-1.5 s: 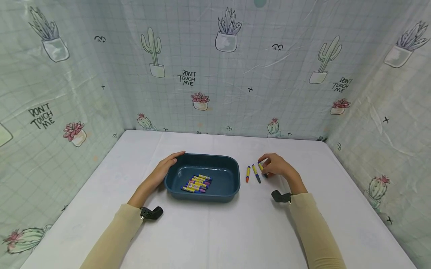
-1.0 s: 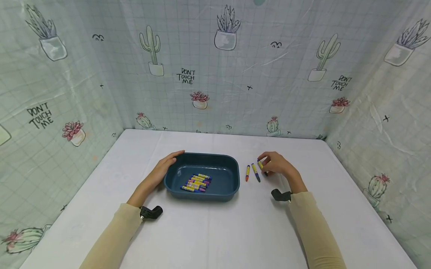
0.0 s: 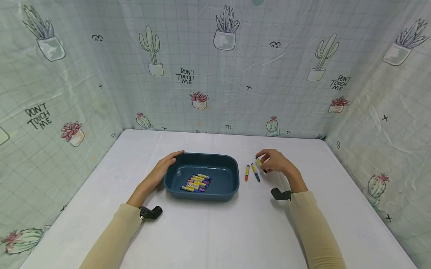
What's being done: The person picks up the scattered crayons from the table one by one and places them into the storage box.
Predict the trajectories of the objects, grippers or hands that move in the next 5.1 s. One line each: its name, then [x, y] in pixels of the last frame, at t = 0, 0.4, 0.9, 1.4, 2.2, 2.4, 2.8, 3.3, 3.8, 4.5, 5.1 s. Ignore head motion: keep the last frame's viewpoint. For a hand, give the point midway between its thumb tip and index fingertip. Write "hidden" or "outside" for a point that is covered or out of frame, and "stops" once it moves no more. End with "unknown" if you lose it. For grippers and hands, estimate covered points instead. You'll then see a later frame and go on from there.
purple crayon with yellow wrapper: [261, 164] [259, 162] [256, 160] [253, 158] [227, 157] [216, 160] [209, 166] [203, 170] [202, 173] stops
right hand: [257, 162] [256, 160] [252, 158] [249, 157] [223, 157] [212, 159] [204, 165] [199, 169] stops

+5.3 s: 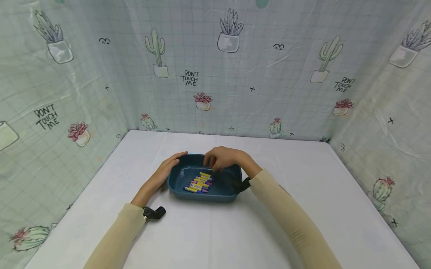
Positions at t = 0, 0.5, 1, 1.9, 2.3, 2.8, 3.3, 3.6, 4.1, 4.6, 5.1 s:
right hand: [207, 169] [225, 156] [250, 159] [258, 168] stops

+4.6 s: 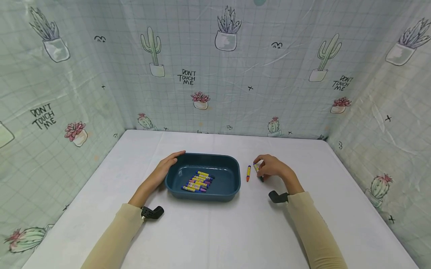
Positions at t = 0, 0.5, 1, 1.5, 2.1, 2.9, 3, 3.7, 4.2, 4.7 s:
dark blue crayon with yellow wrapper: [259, 173] [259, 172] [259, 170] [258, 166] [255, 161] [250, 155] [250, 155] [241, 154] [227, 153] [213, 157]
right hand: [254, 170] [254, 169] [254, 167] [254, 162] [251, 158] [247, 152] [246, 152] [237, 151] [223, 152] [208, 157]

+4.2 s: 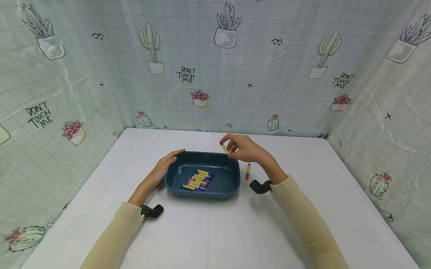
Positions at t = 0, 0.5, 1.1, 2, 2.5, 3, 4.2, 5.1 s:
dark blue crayon with yellow wrapper: [227, 151] [213, 156] [207, 164] [206, 169] [206, 170] stops
right hand: [223, 150] [208, 155] [202, 162] [200, 168] [200, 169] [202, 168] [202, 169] [226, 153]

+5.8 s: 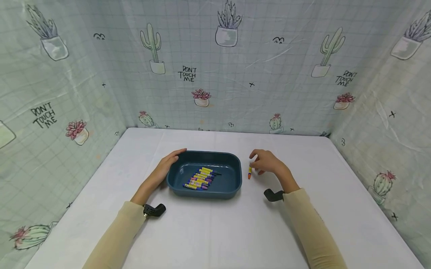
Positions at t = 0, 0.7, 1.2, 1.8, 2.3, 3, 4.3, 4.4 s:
red crayon with yellow wrapper: [250, 172] [250, 171] [252, 170] [254, 169] [254, 169] [253, 168] [252, 155] [252, 155]
right hand: [248, 163] [246, 167] [248, 168] [249, 168] [250, 168] [248, 165] [248, 151] [249, 151]

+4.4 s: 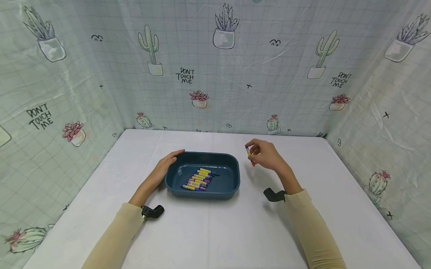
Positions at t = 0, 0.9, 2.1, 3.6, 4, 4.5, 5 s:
red crayon with yellow wrapper: [250, 156] [238, 155] [216, 169] [222, 185] stops
right hand: [246, 152] [233, 152] [208, 170] [217, 179] [216, 172] [219, 168] [221, 161]

